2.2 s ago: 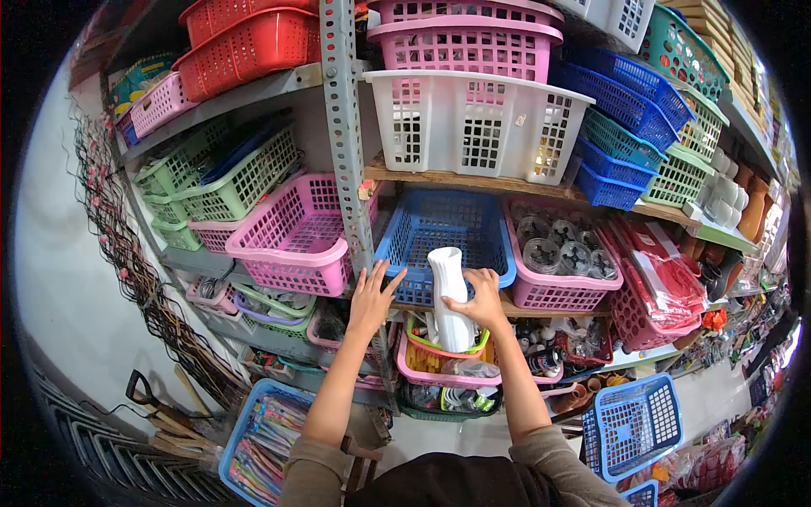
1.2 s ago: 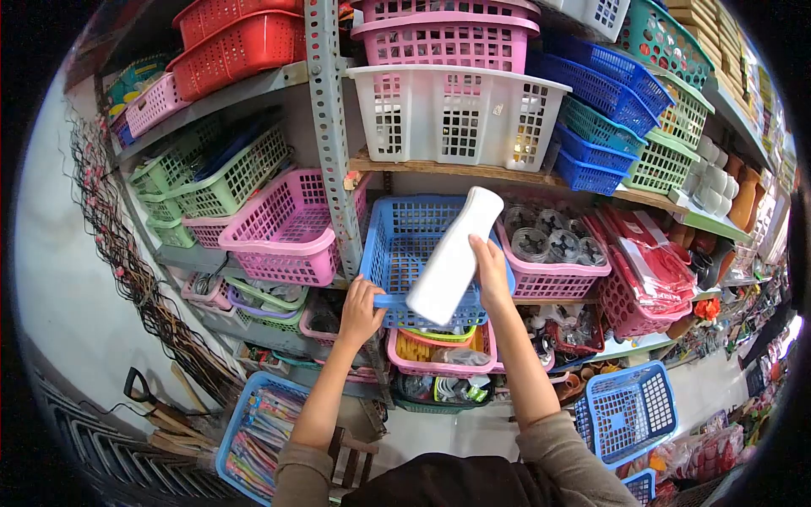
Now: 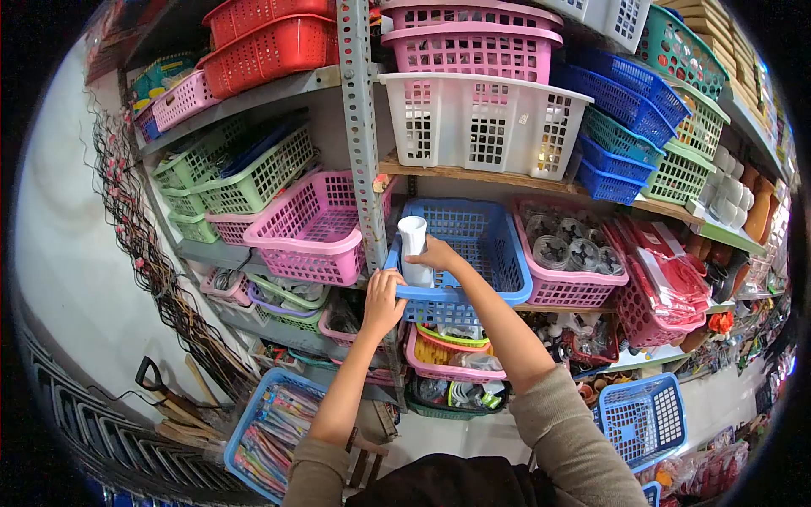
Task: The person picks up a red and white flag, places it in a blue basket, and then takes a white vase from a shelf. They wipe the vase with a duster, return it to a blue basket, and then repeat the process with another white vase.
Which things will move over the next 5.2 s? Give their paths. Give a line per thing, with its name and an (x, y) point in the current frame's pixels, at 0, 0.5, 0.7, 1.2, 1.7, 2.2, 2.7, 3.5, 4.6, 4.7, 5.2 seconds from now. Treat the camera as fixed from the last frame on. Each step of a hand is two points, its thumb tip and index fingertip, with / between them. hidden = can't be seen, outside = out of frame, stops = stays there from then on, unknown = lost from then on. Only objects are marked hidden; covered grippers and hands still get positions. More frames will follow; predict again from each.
left hand: (405, 295)/(401, 284) (419, 304)/(413, 283) (434, 308)/(431, 291) (545, 348)/(550, 339) (620, 445)/(626, 442) outside outside unknown
right hand: (402, 261)/(419, 244) (437, 282)/(451, 258) (457, 307)/(465, 289) (558, 353)/(567, 341) (620, 471)/(630, 466) outside outside outside unknown

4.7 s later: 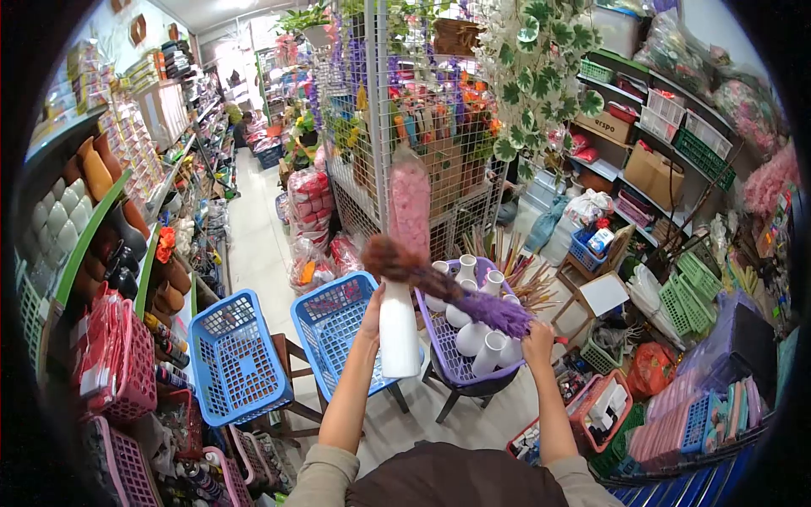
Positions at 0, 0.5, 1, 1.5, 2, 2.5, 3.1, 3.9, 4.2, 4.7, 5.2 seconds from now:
white ribbed vase: (399, 330) (397, 330) (398, 328) (402, 323) (403, 325) (399, 318) (400, 322) (392, 303) (399, 318) (404, 326) (366, 338)
purple and brown duster: (454, 290) (448, 291) (455, 288) (458, 286) (459, 291) (461, 299) (463, 287) (443, 357) (450, 291) (448, 297) (409, 324)
left hand: (377, 284)/(402, 286) (367, 285)/(394, 283) (376, 282)/(401, 279) (377, 278)/(408, 277) (380, 280)/(403, 277) (380, 275)/(408, 277) (386, 272)/(414, 273) (374, 275)/(405, 278) (378, 281)/(403, 279) (376, 283)/(402, 280) (340, 303)/(361, 296)
right hand: (525, 334)/(526, 332) (521, 328)/(521, 326) (524, 322)/(526, 320) (529, 323)/(529, 321) (528, 324)/(530, 323) (530, 334)/(531, 332) (530, 334)/(530, 332) (515, 347)/(516, 344) (516, 336)/(518, 334) (511, 334)/(511, 333) (473, 356)/(472, 352)

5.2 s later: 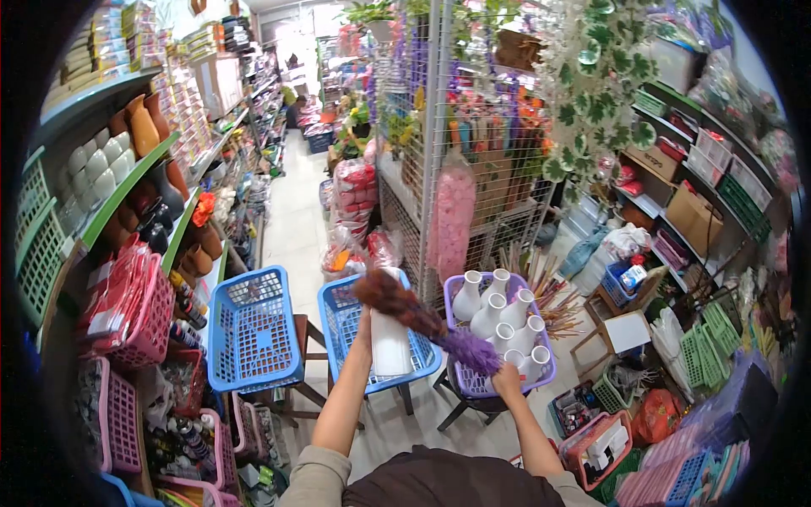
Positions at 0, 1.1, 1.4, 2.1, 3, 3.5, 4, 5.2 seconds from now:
white ribbed vase: (389, 333) (340, 347) (292, 358) (151, 479) hidden hidden hidden hidden
purple and brown duster: (433, 327) (365, 323) stops
left hand: (370, 294)/(392, 291) (312, 318)/(343, 317) (264, 336)/(284, 325) (157, 498)/(139, 483) unknown
right hand: (490, 370)/(490, 366) (362, 327)/(362, 327) (285, 366)/(294, 332) (152, 482)/(141, 456) unknown

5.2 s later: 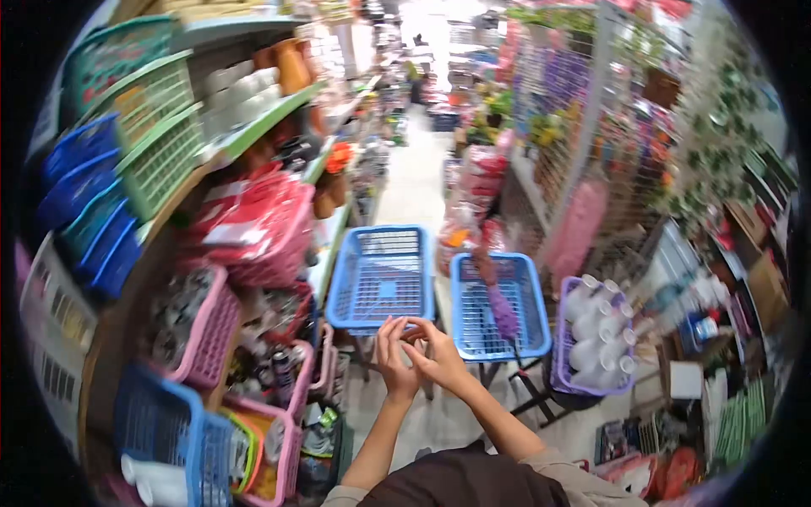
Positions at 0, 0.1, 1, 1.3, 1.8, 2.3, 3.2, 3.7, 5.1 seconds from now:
white ribbed vase: (592, 376) (592, 376) (606, 363) (603, 369) (619, 346) (544, 326) (465, 321) (432, 299) (418, 300)
purple and brown duster: (498, 300) (498, 300) (498, 300) (498, 300) (498, 300) (498, 300) (518, 279) (497, 337) (496, 336)
left hand: (416, 341)/(403, 321) (461, 332)/(455, 308) (596, 375)/(604, 350) (595, 381)/(600, 356) (607, 362)/(613, 332) (554, 336)/(541, 314) (443, 307)/(470, 305) (413, 305)/(441, 301) (387, 311)/(430, 294)
right hand: (407, 348)/(409, 321) (452, 334)/(457, 311) (601, 364)/(620, 361) (594, 369)/(614, 363) (616, 343)/(633, 339) (566, 323)/(574, 315) (533, 337)/(540, 330) (562, 332)/(562, 322) (559, 319)/(561, 312)

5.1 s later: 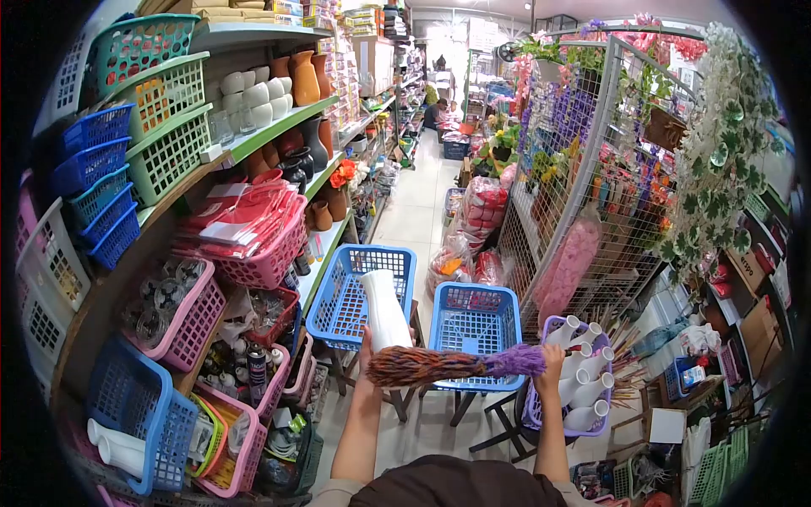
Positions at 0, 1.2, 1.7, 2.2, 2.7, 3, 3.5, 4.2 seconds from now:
white ribbed vase: (387, 319) (415, 348) (436, 342) (454, 329) (467, 354) (468, 355) (455, 337) (222, 394)
purple and brown duster: (464, 365) (466, 322) (476, 347) (484, 374) (481, 322) stops
left hand: (356, 326)/(399, 315) (386, 329)/(423, 329) (409, 338)/(439, 337) (434, 334)/(457, 335) (458, 359)/(467, 362) (459, 361)/(465, 361) (457, 353)/(437, 331) (237, 422)/(218, 409)
right hand: (530, 356)/(533, 349) (529, 349)/(532, 346) (533, 366)/(535, 360) (530, 387)/(531, 383) (478, 363)/(481, 359) (474, 361)/(477, 356) (452, 322)/(451, 309) (234, 378)/(226, 342)

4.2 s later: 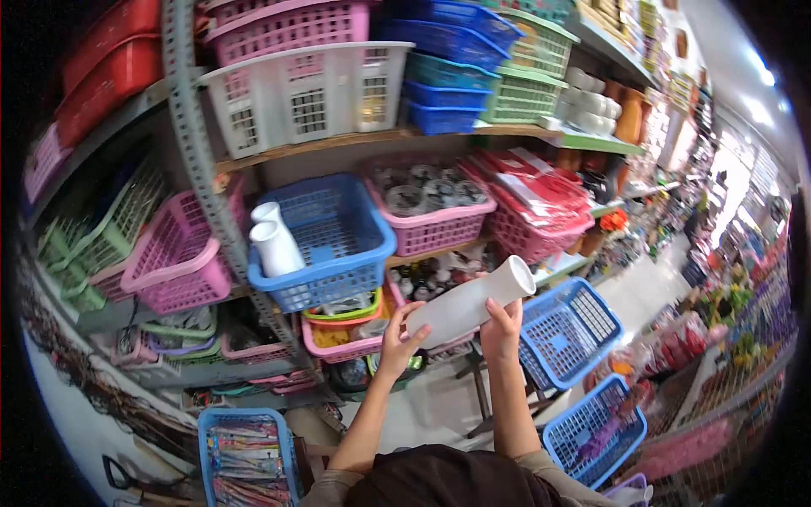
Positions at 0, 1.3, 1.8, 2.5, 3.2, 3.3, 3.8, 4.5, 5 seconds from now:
white ribbed vase: (469, 304) (304, 212) (273, 201) (269, 210) (269, 210) (269, 210) (269, 210) (269, 210) hidden
left hand: (431, 329)/(422, 305) (279, 266)/(244, 236) (283, 261)/(251, 230) (279, 263)/(243, 236) (275, 281)/(252, 262) (275, 285)/(251, 266) (276, 296)/(251, 279) (482, 342)/(483, 325) (627, 476)/(639, 464)
right hand: (487, 302)/(497, 272) (293, 201)/(311, 186) (266, 215)/(274, 197) (281, 211)/(290, 200) (298, 278)/(319, 277) (298, 282)/(319, 282) (307, 290)/(320, 286) (491, 347)/(500, 334) (630, 480)/(644, 475)

